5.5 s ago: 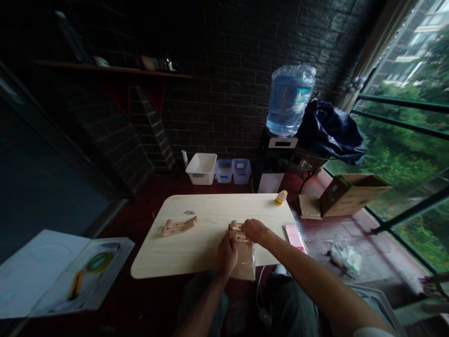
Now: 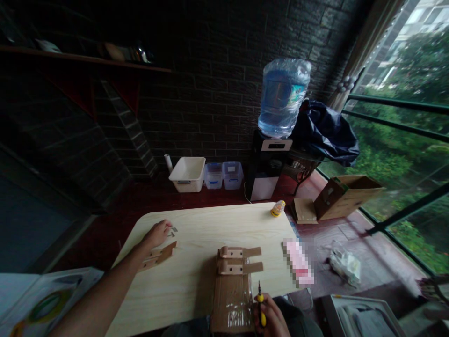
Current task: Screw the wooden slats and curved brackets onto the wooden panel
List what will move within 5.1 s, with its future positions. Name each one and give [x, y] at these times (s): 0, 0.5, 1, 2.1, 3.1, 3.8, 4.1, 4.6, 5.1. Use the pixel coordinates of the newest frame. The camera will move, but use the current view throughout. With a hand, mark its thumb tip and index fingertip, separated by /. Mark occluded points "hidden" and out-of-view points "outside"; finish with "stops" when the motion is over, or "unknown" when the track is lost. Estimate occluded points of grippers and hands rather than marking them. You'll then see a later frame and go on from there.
yellow and black screwdriver: [261, 303] [267, 307] [274, 286] outside [281, 313] [274, 322] [275, 323] [256, 288] [253, 285]
small metal screw: hidden hidden [209, 243] hidden [241, 294] hidden hidden hidden hidden
left hand: [172, 227]/[173, 227] [177, 230]/[178, 230] [207, 239]/[206, 237] [233, 296]/[234, 291] [242, 299]/[244, 293] [245, 299]/[250, 293] [247, 299]/[251, 293] [242, 296]/[246, 287] [241, 297]/[243, 288]
right hand: [262, 306]/[257, 304] [269, 310]/[264, 307] [263, 284]/[263, 286] outside [283, 325]/[279, 332] [277, 332]/outside [277, 333]/outside [251, 295]/[250, 292] [246, 291]/[246, 290]

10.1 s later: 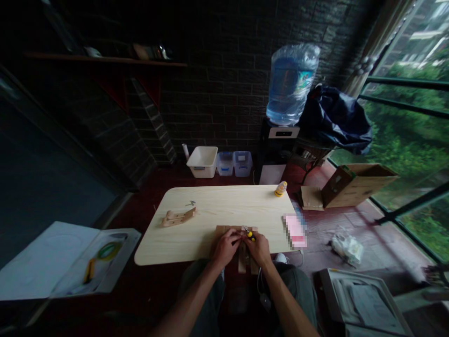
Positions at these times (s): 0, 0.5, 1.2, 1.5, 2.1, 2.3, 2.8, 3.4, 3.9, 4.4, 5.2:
yellow and black screwdriver: [250, 234] [250, 235] [250, 234] [248, 234] [262, 240] [266, 243] [257, 236] [250, 235] [245, 231] [242, 231] hidden
right hand: [245, 236]/[245, 237] [244, 236]/[244, 236] [245, 236]/[245, 237] [245, 236]/[245, 237] [261, 243]/[260, 243] [269, 251]/[266, 246] [253, 239]/[251, 236] [249, 238]/[247, 235] [242, 234]/[247, 229] [242, 234]/[242, 228] [242, 233]/[244, 226]

